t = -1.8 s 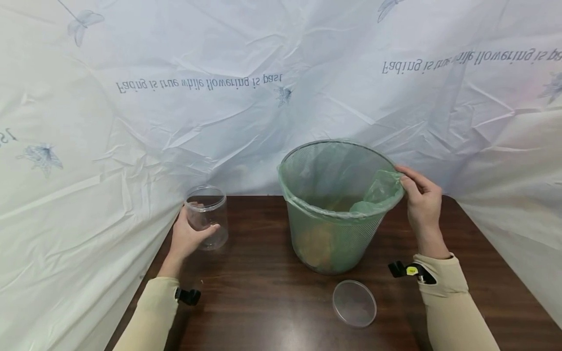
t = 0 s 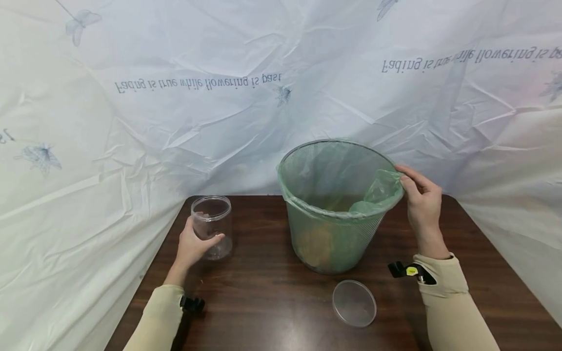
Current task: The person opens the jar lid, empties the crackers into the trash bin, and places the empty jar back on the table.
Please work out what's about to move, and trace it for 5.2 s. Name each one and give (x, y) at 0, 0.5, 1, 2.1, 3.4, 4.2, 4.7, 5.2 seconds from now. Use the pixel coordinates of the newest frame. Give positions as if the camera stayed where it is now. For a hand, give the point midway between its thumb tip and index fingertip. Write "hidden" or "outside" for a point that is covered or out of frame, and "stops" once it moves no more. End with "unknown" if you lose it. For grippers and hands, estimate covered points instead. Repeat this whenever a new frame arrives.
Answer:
clear plastic jar: (213, 228) (213, 230) (211, 231) (211, 234) (209, 238) stops
left hand: (212, 226) (212, 229) (208, 230) (209, 234) (209, 239) (210, 244) stops

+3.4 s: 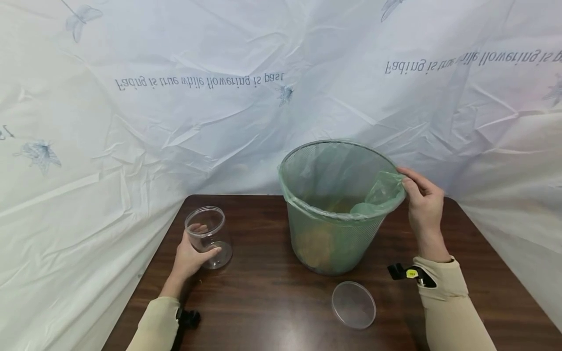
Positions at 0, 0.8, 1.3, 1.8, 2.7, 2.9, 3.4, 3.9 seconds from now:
left hand: (209, 239) (210, 244) (210, 243) (210, 244) (200, 244) (198, 240) (196, 233) (198, 230)

